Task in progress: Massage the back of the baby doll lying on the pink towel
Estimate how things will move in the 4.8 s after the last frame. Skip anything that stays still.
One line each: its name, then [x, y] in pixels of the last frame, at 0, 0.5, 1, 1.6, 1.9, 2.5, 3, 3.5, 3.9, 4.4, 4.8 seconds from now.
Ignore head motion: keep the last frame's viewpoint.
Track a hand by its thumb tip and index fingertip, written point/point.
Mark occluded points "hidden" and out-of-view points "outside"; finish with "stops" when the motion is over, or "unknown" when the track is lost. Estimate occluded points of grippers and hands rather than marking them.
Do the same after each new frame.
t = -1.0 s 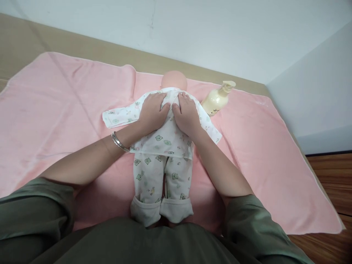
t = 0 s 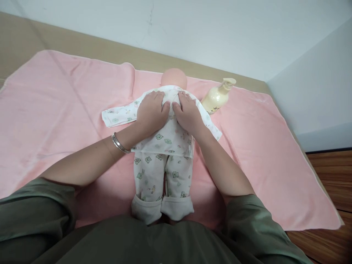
left hand: [166, 100]/[166, 94] [168, 104]/[171, 95] [172, 111]/[173, 98] [172, 110]/[173, 97] [164, 102]/[168, 91] [165, 106]/[169, 93] [161, 101]/[165, 91] [164, 102]/[165, 91] [163, 100]/[170, 95] [166, 106]/[169, 94] [165, 100]/[169, 93]
right hand: [175, 102]/[177, 91] [174, 106]/[176, 99] [180, 98]/[176, 97] [178, 99]/[178, 93] [169, 111]/[174, 96] [176, 106]/[179, 92] [175, 102]/[181, 90] [176, 101]/[181, 89] [166, 114]/[170, 98] [175, 101]/[181, 90] [171, 106]/[174, 93]

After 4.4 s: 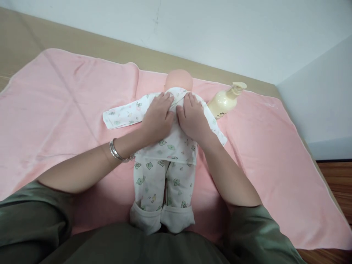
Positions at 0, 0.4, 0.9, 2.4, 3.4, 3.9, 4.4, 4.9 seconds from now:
left hand: [169, 110]/[173, 97] [168, 104]/[173, 97] [165, 106]/[176, 97] [162, 103]/[166, 94] [162, 103]/[167, 95] [162, 103]/[168, 95] [168, 99]/[172, 92] [224, 62]/[239, 79]
right hand: [179, 105]/[185, 93] [175, 111]/[178, 97] [171, 123]/[173, 106] [179, 107]/[177, 86] [177, 108]/[178, 91] [178, 106]/[174, 94] [176, 111]/[170, 101] [252, 69]/[247, 61]

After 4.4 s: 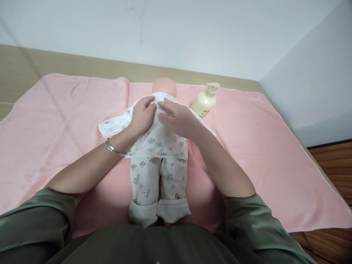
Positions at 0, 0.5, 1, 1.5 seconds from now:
left hand: [154, 104]/[158, 98] [194, 68]/[211, 80] [180, 71]/[187, 80] [153, 71]/[166, 78]
right hand: [160, 112]/[156, 105] [217, 71]/[216, 64] [200, 75]/[196, 88] [197, 82]/[194, 87]

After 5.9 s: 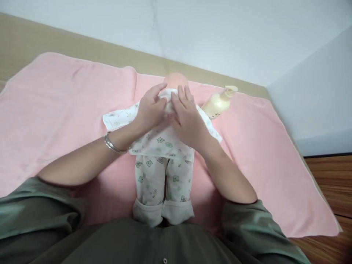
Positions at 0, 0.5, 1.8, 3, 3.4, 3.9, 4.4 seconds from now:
right hand: [174, 110]/[168, 90] [172, 107]/[175, 94] [175, 107]/[183, 95] [174, 108]/[180, 94] [169, 116]/[166, 101] [168, 117]/[168, 101] [176, 106]/[179, 94]

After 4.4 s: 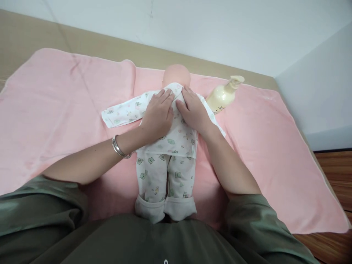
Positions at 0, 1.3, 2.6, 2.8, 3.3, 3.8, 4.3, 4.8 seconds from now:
left hand: [171, 106]/[175, 94] [171, 104]/[173, 93] [168, 100]/[166, 88] [169, 101]/[167, 89] [168, 101]/[167, 90] [173, 107]/[170, 93] [166, 98]/[167, 95] [166, 95]/[167, 93]
right hand: [177, 101]/[180, 88] [177, 99]/[181, 88] [174, 108]/[175, 97] [178, 101]/[182, 89] [177, 102]/[182, 89] [177, 102]/[181, 89] [170, 112]/[171, 96] [169, 113]/[175, 97]

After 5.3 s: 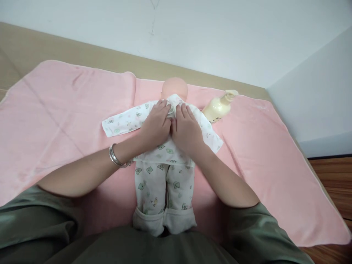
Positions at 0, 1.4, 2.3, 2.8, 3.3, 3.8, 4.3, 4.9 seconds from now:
left hand: [167, 117]/[171, 106] [165, 109]/[164, 100] [166, 110]/[165, 101] [165, 111]/[168, 102] [171, 117]/[171, 106] [169, 113]/[168, 104] [164, 109]/[168, 102] [166, 109]/[168, 102]
right hand: [172, 118]/[177, 105] [173, 114]/[175, 98] [173, 114]/[175, 99] [171, 121]/[173, 107] [178, 111]/[174, 102] [173, 115]/[171, 107] [170, 129]/[169, 113] [171, 116]/[172, 102]

